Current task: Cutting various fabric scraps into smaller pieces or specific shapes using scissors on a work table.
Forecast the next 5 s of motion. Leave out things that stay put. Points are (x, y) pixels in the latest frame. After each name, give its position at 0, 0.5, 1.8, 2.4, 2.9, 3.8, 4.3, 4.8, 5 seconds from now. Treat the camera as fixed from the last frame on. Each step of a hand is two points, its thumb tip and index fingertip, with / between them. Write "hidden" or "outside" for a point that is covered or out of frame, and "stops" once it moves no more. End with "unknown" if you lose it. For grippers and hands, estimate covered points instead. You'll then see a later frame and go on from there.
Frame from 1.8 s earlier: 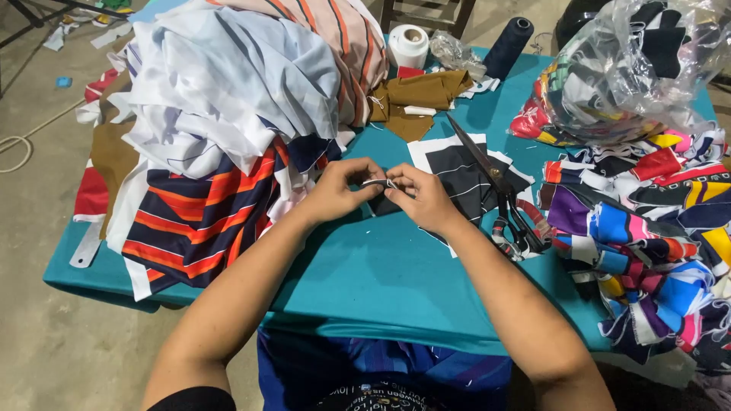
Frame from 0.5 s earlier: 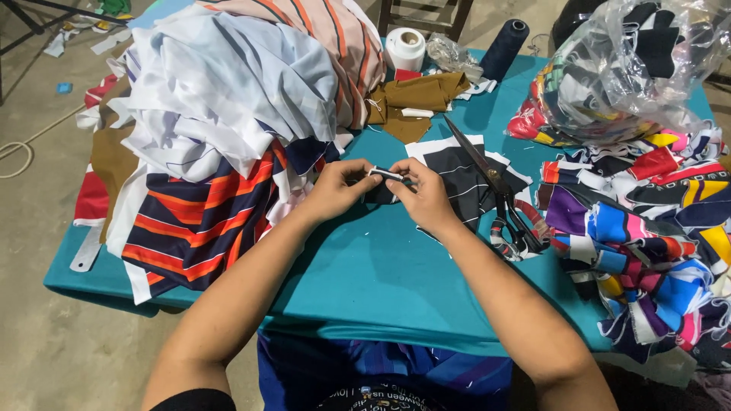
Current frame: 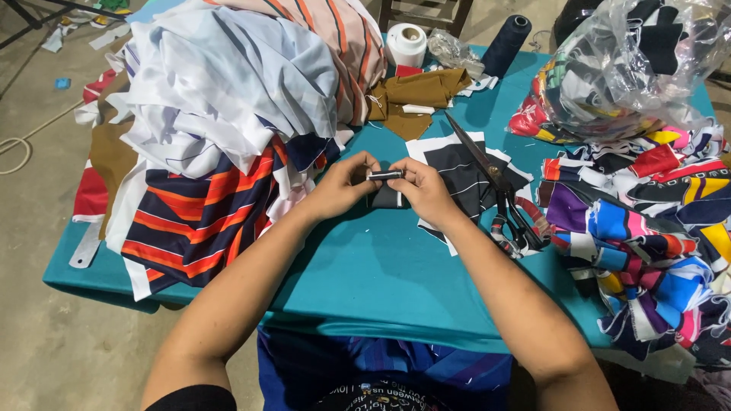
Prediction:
small folded black fabric piece: (387, 186) (383, 187) (383, 184) (381, 180) (388, 176) (452, 145) (693, 158) hidden hidden
left hand: (378, 183)/(380, 176) (374, 178)/(377, 175) (377, 185)/(379, 177) (379, 181)/(375, 172) (380, 182)/(381, 170) (445, 117)/(444, 110) (451, 168)/(452, 159) stops
right hand: (393, 181)/(387, 177) (396, 182)/(386, 174) (391, 186)/(387, 174) (387, 186)/(384, 174) (387, 184)/(389, 172) (449, 145)/(456, 131) (675, 154)/(720, 163) (511, 194)/(513, 176) (521, 161)/(519, 133)

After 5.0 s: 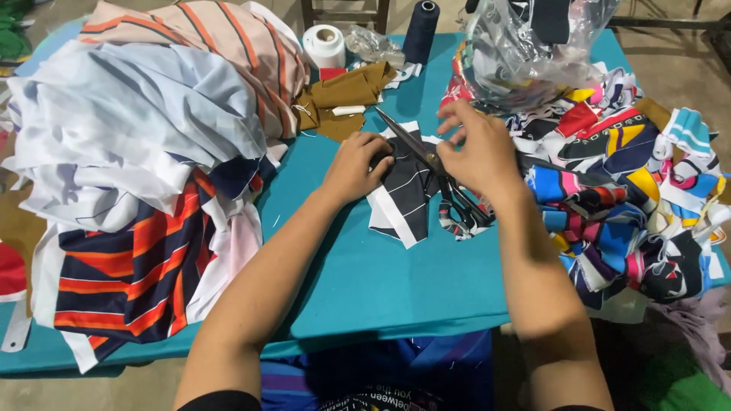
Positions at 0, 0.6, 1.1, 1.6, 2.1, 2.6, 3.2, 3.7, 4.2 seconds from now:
large black pinstriped fabric with white border: (403, 186) (399, 176) (392, 169) (381, 211) (394, 207) (382, 160) (385, 165) (364, 164) (368, 163)
large scissors with cloth-wrapped handles: (432, 161) (436, 149) (459, 131) (455, 136) (463, 140) (459, 140) (453, 142) stops
left hand: (390, 160)/(389, 154) (369, 140)/(366, 139) (326, 109)/(326, 109) (323, 254)/(314, 256) (425, 164)/(416, 153) (378, 88)/(360, 41) (348, 81)/(331, 51) (353, 212)/(342, 192) (362, 203)/(351, 205)
right hand: (448, 145)/(441, 118) (430, 155)/(443, 146) (451, 135)/(462, 131) (445, 142)/(452, 130) (453, 142)/(457, 125) (413, 145)/(418, 150) (417, 104)/(422, 85) (418, 181)/(416, 162) (418, 156)/(417, 161)

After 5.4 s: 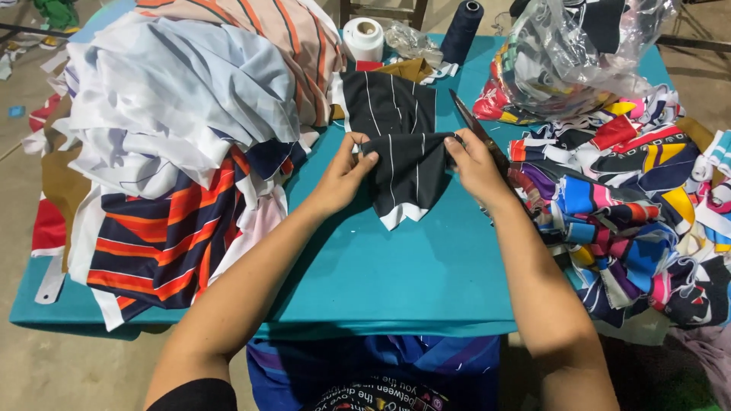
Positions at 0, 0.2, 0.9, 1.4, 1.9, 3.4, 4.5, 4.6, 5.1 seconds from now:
large black pinstriped fabric with white border: (397, 143) (405, 155) (410, 173) (404, 177) (409, 166) (412, 157) (396, 147) stops
large scissors with cloth-wrapped handles: (491, 146) (491, 146) (491, 146) (491, 146) (491, 146) (499, 143) (365, 176) (366, 174) (372, 175)
left hand: (373, 154)/(374, 149) (385, 173)/(383, 120) (383, 226)/(382, 229) (415, 108)/(405, 94) (407, 105)/(407, 99) (424, 250)/(422, 235) (399, 173)/(398, 200) (399, 173)/(398, 199) (391, 183)/(387, 207)
right hand: (448, 138)/(443, 148) (452, 141)/(457, 145) (465, 164)/(464, 146) (435, 175)/(441, 171) (464, 159)/(468, 152) (493, 157)/(505, 148) (460, 217)/(425, 184) (440, 231)/(415, 199) (396, 239)/(399, 175)

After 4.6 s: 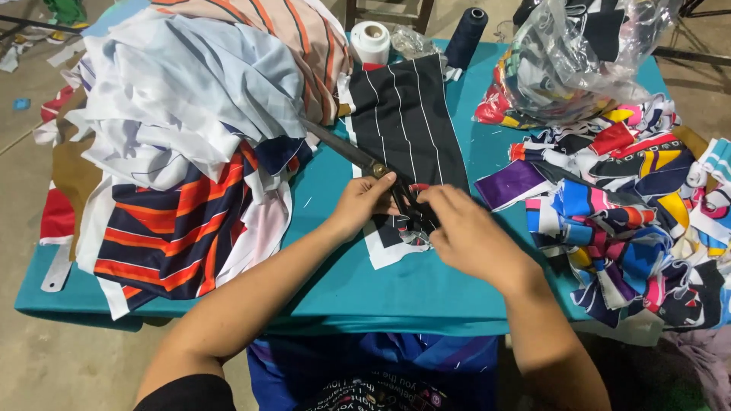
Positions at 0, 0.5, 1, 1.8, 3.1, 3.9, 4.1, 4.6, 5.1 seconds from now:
large black pinstriped fabric with white border: (402, 145) (402, 145) (403, 159) (410, 179) (417, 172) (409, 154) (408, 148) (403, 146) (407, 139)
large scissors with cloth-wrapped handles: (378, 169) (383, 170) (458, 165) (453, 137) (498, 124) (503, 123) (508, 121) (465, 136) (475, 130)
left hand: (404, 172)/(402, 198) (396, 182)/(392, 205) (399, 245)/(396, 234) (409, 236)/(411, 215) (402, 138)/(408, 119) (440, 212)/(444, 165) (443, 176)/(442, 142) (419, 126)/(417, 116) (383, 183)/(364, 170)
right hand: (443, 229)/(419, 197) (400, 236)/(404, 175) (444, 228)/(455, 183) (437, 188)/(456, 149) (464, 176)/(491, 140) (463, 174)/(500, 142) (459, 172)/(499, 141) (432, 188)/(461, 150) (449, 176)/(475, 147)

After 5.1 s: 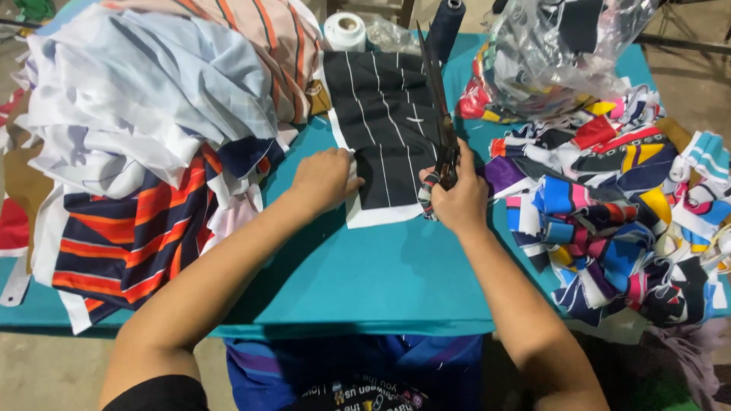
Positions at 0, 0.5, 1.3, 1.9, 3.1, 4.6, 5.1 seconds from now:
large scissors with cloth-wrapped handles: (447, 128) (445, 131) (471, 123) (451, 150) (417, 285) (397, 250) (397, 248)
left hand: (362, 182)/(342, 168) (381, 188)/(356, 125) (379, 185)/(405, 170) (368, 176)/(392, 155) (372, 171)/(381, 145) (378, 189)/(379, 134) (380, 190)/(374, 129)
right hand: (429, 174)/(455, 142) (435, 180)/(458, 141) (449, 172)/(479, 131) (427, 189)/(457, 163) (452, 328)/(407, 297) (389, 295)/(384, 268) (392, 290)/(385, 267)

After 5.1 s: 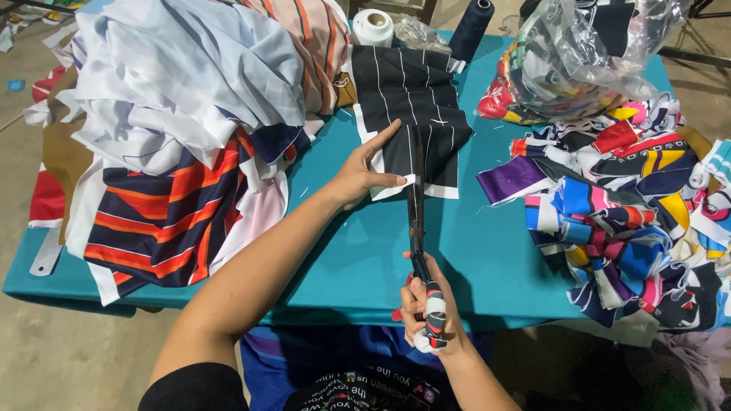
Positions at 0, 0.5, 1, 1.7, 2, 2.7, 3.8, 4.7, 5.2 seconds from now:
large scissors with cloth-wrapped handles: (417, 240) (414, 233) (413, 231) (416, 224) (416, 224) (516, 216) (501, 118) (481, 121) (461, 135)
left hand: (404, 182)/(401, 123) (403, 184)/(400, 122) (405, 188)/(403, 124) (409, 192)/(403, 124) (410, 196)/(405, 128) (387, 156)/(407, 144) (397, 167)/(422, 165) (399, 157)/(426, 146) (400, 152)/(411, 123)
right hand: (411, 279)/(404, 257) (403, 285)/(403, 253) (403, 278)/(399, 252) (408, 270)/(402, 247) (404, 269)/(401, 245) (482, 267)/(512, 235) (462, 156)/(500, 126) (453, 165)/(482, 134) (440, 175)/(457, 138)

